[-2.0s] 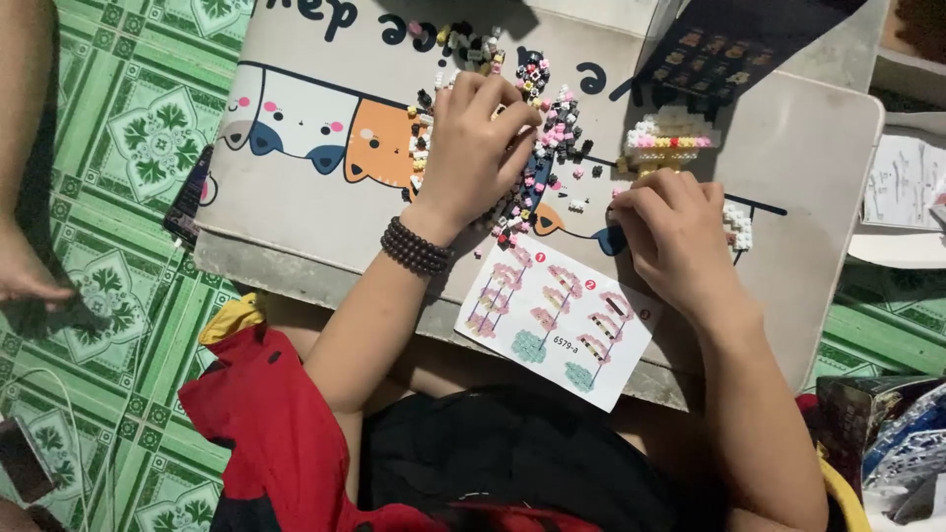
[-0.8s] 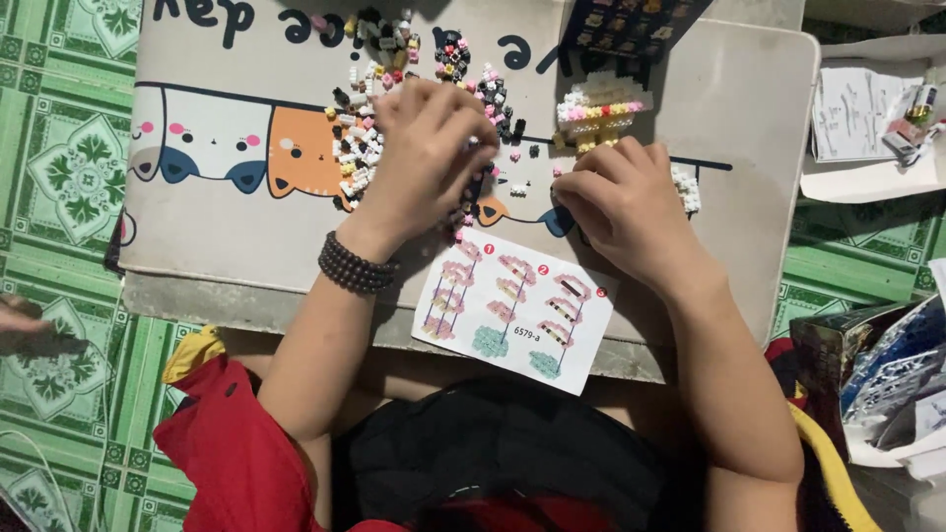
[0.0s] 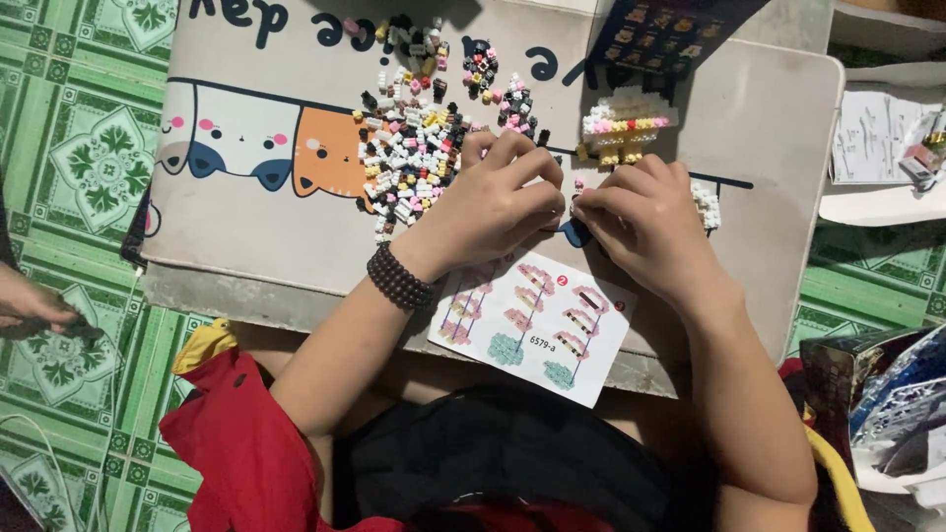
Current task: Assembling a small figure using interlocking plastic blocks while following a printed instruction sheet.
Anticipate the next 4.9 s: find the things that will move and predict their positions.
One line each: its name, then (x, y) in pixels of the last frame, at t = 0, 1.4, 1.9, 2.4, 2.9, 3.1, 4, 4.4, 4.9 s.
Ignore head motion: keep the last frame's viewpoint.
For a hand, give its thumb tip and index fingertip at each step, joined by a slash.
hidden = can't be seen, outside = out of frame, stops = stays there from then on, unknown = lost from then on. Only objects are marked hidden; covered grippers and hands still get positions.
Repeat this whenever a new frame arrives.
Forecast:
left hand: (566, 212)/(551, 206) (564, 212)/(551, 206) (564, 210)/(550, 208) (558, 210)/(546, 205) (549, 209)/(542, 203) (546, 216)/(539, 210) (558, 211)/(552, 204) stops
right hand: (580, 209)/(581, 206) (576, 223)/(575, 216) (574, 225)/(575, 218) (574, 224)/(577, 217) (569, 218)/(562, 207) (570, 219)/(569, 213) stops

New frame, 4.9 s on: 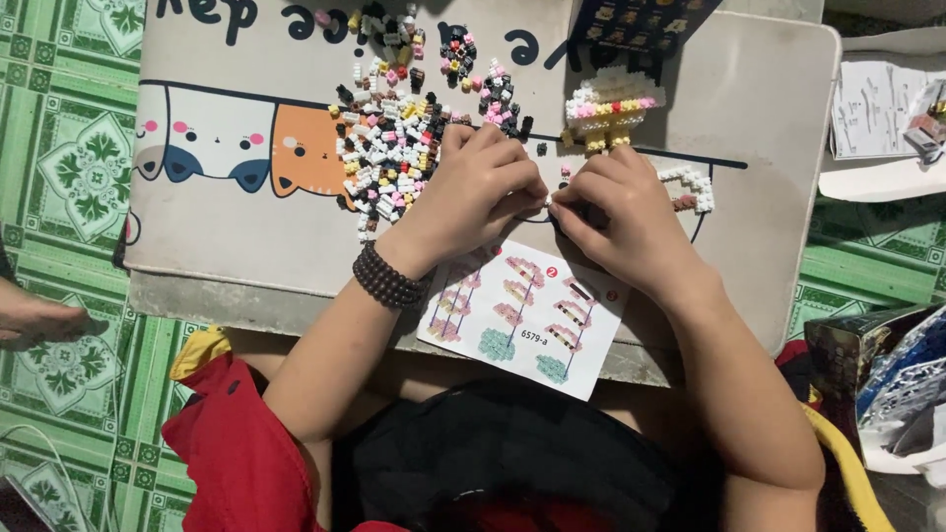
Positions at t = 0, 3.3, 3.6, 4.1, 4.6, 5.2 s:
small white block strip assembly: (548, 201) (548, 202) (548, 202) (548, 202) (555, 184) (555, 179)
left hand: (546, 203)/(536, 198) (513, 182)/(533, 190) (507, 160)/(510, 147) (495, 153)/(500, 142) (485, 148)/(500, 125) (482, 118)/(485, 110)
right hand: (557, 210)/(560, 202) (826, 427)/(908, 429) (746, 213)/(844, 194) (570, 204)/(571, 169) (561, 194)/(566, 185) (564, 187)/(566, 178)

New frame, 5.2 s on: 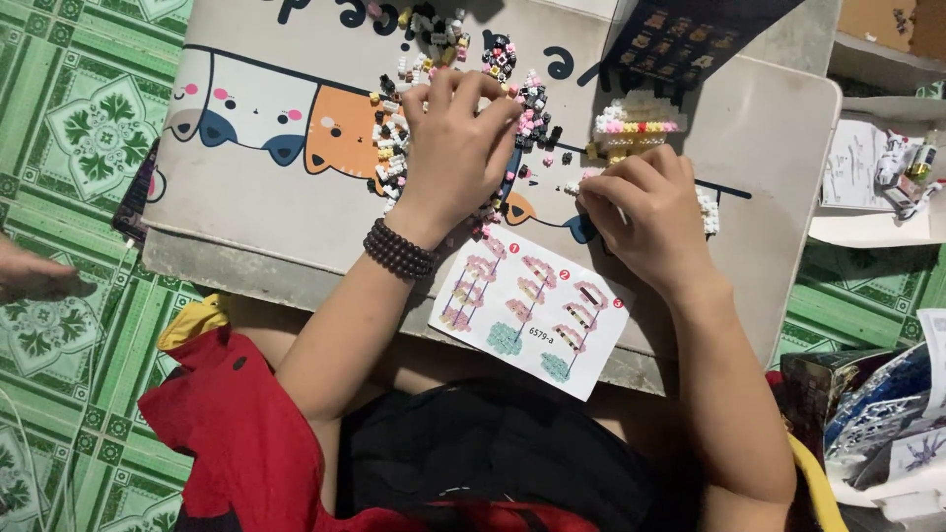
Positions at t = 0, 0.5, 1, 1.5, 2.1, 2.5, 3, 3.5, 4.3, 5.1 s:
small white block strip assembly: (573, 186) (567, 189) (566, 191) (569, 193) (587, 187) (582, 185) (573, 200) (574, 198) (576, 207) (570, 212)
left hand: (513, 121)/(516, 113) (393, 91)/(408, 90) (429, 151)/(420, 142) (425, 138)/(433, 136) (544, 186)/(552, 169) (493, 212)/(497, 168) (537, 219)/(552, 199) (568, 185)/(570, 177) (565, 229)/(551, 218) (566, 215)/(552, 204)
right hand: (581, 194)/(585, 186) (577, 198)/(577, 188) (574, 201)/(575, 190) (577, 204)/(581, 194) (600, 191)/(597, 182) (597, 193)/(590, 183) (579, 210)/(572, 196) (579, 208)/(579, 194) (586, 218)/(585, 206) (579, 224)/(585, 216)

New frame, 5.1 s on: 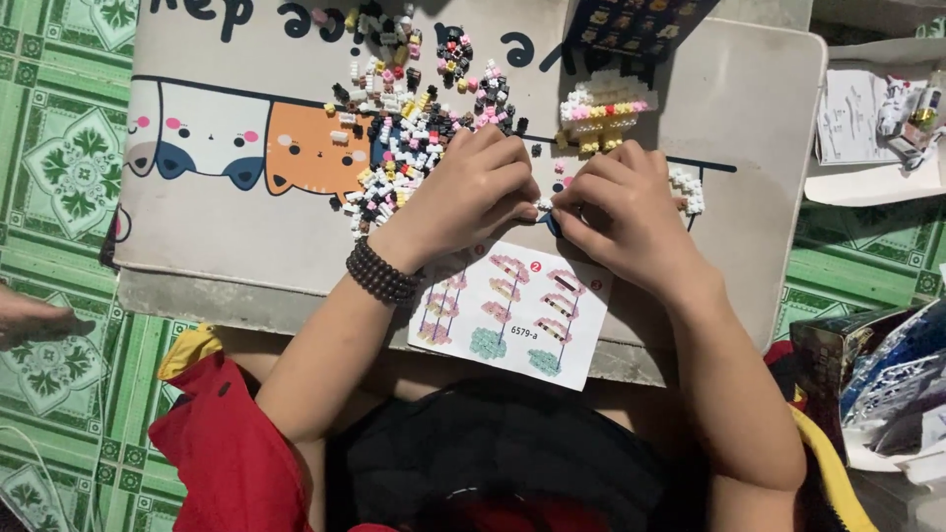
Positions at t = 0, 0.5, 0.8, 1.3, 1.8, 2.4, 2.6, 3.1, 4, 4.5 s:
left hand: (541, 209)/(525, 200) (544, 209)/(525, 200) (545, 209)/(528, 201) (547, 207)/(531, 201) (546, 208)/(529, 206) (513, 212)/(520, 192) (503, 211)/(513, 183) (522, 196)/(516, 183) (517, 219)/(512, 210) (541, 211)/(521, 202)
right hand: (555, 218)/(561, 208) (557, 217)/(562, 210) (557, 218)/(562, 211) (556, 216)/(561, 209) (557, 215)/(561, 208) (548, 211)/(555, 204) (547, 210)/(552, 203) (545, 217)/(542, 198) (552, 213)/(549, 198) (551, 209)/(550, 201)

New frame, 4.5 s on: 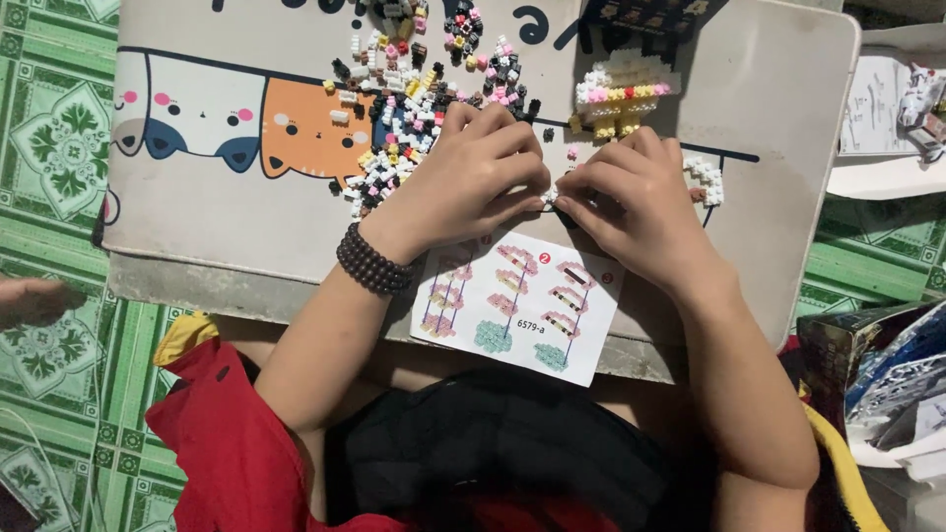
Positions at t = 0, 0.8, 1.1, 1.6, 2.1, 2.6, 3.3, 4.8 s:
left hand: (551, 200)/(531, 190) (542, 195)/(532, 181) (542, 195)/(534, 179) (528, 185)/(544, 176) (535, 215)/(536, 193) (525, 207)/(525, 199) (500, 203)/(493, 187) (535, 182)/(524, 175)

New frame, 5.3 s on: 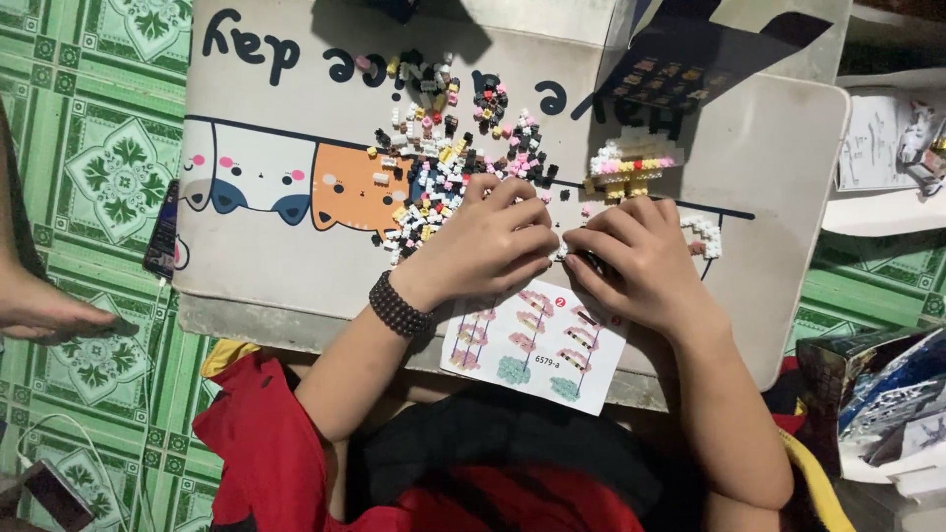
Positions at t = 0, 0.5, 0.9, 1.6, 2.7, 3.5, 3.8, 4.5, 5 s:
left hand: (555, 258)/(548, 246) (555, 259)/(552, 245) (556, 258)/(553, 245) (557, 259)/(552, 250) (555, 258)/(553, 248) (555, 259)/(554, 249) (558, 257)/(550, 251) (547, 272)/(549, 259) (496, 215)/(496, 208)

